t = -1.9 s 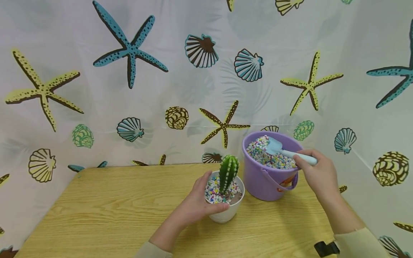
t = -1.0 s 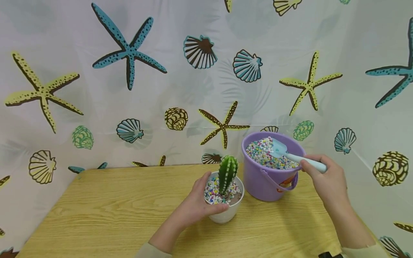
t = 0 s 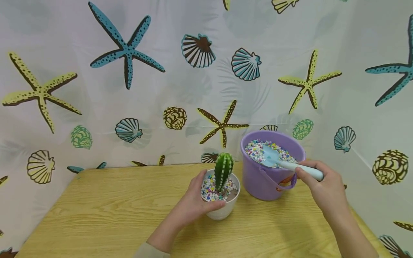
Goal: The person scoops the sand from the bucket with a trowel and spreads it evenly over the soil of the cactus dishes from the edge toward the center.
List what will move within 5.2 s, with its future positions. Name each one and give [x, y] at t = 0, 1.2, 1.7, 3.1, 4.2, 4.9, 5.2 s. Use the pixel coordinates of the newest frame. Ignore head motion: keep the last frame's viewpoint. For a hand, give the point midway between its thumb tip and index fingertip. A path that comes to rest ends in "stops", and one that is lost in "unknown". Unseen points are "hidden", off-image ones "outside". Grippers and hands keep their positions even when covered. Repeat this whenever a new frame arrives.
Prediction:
light blue plastic trowel: [286, 165] [268, 178] [261, 181] [253, 184] [253, 183] stops
right hand: [276, 162] [261, 173] [255, 177] [248, 180] [247, 181] stops

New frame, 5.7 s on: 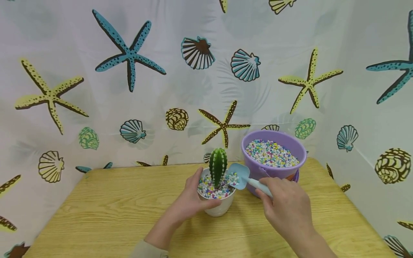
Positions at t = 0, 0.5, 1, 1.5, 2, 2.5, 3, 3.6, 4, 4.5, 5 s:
light blue plastic trowel: [249, 181] [250, 180] [250, 179] [250, 178] [249, 176] [254, 171] [262, 163] [279, 153] [290, 148] [298, 147] [301, 148]
right hand: [243, 181] [243, 181] [243, 180] [243, 180] [243, 180] [250, 176] [257, 167] [274, 156] [283, 150] [289, 148] [290, 148]

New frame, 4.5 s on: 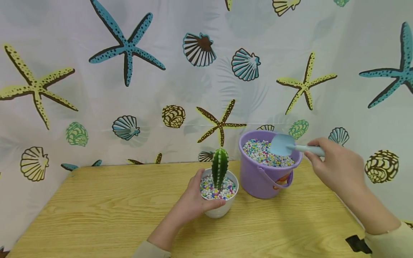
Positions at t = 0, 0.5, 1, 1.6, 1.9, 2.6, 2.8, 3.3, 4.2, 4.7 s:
light blue plastic trowel: [296, 148] [298, 148] [299, 151] [297, 152] [294, 154] [286, 155] [278, 152] [273, 151] [273, 149] [281, 150]
right hand: [286, 148] [288, 148] [287, 149] [286, 149] [282, 151] [275, 151] [267, 151] [262, 150] [264, 147] [271, 148]

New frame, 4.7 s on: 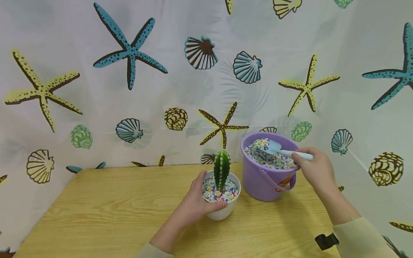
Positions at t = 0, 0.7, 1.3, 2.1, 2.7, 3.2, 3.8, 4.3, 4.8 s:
light blue plastic trowel: [283, 152] [287, 154] [287, 157] [286, 164] [276, 169] [271, 174] [265, 179] [260, 183] [257, 185]
right hand: [273, 150] [278, 154] [277, 156] [275, 161] [270, 166] [266, 170] [259, 175] [254, 177] [251, 179]

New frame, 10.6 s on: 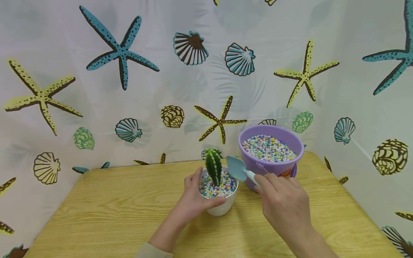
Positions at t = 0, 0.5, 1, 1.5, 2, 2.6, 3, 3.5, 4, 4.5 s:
light blue plastic trowel: [247, 173] [247, 171] [254, 163] [275, 148] [288, 143] [289, 147] [289, 152] [284, 153] [276, 154] [272, 152]
right hand: [241, 176] [243, 175] [250, 167] [270, 154] [280, 146] [280, 146] [277, 149] [272, 150] [264, 149] [258, 148]

